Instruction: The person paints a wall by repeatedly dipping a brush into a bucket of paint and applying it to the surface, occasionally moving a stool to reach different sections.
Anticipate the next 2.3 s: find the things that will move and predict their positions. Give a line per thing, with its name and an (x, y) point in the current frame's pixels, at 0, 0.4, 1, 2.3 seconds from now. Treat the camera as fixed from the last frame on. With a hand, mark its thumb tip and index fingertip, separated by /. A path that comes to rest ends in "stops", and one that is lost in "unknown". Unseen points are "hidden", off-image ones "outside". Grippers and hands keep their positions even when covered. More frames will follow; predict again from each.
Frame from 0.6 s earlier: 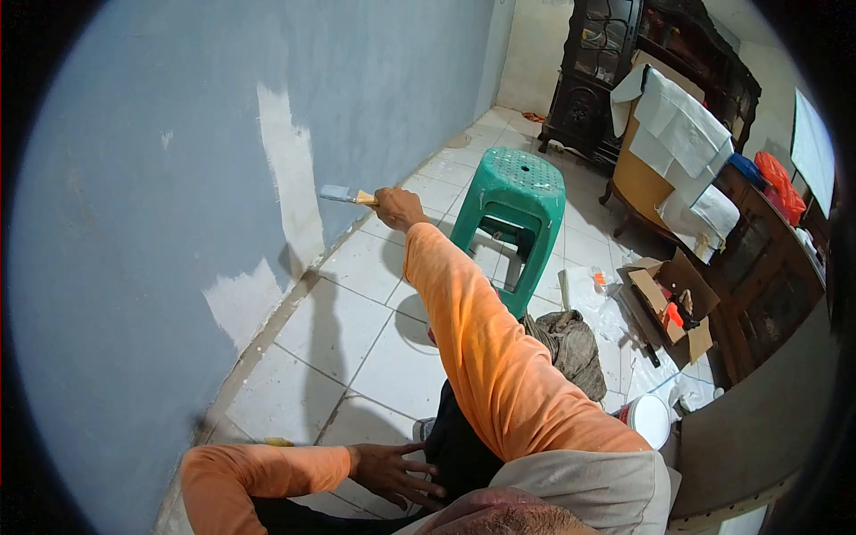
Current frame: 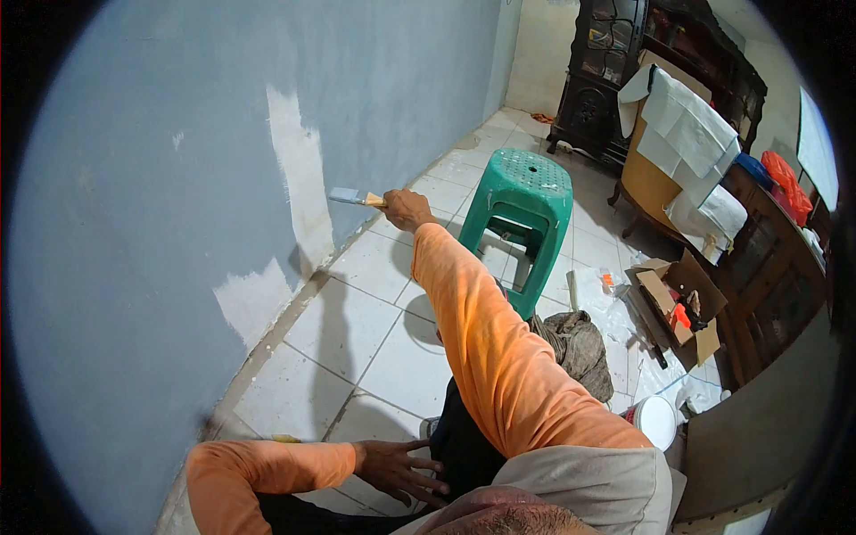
paintbrush with wooden handle: (361, 198) (360, 200) (244, 160) hidden
right hand: (381, 207)/(389, 208) (377, 211)/(387, 209) (264, 170)/(265, 153) (177, 28)/(189, 16)

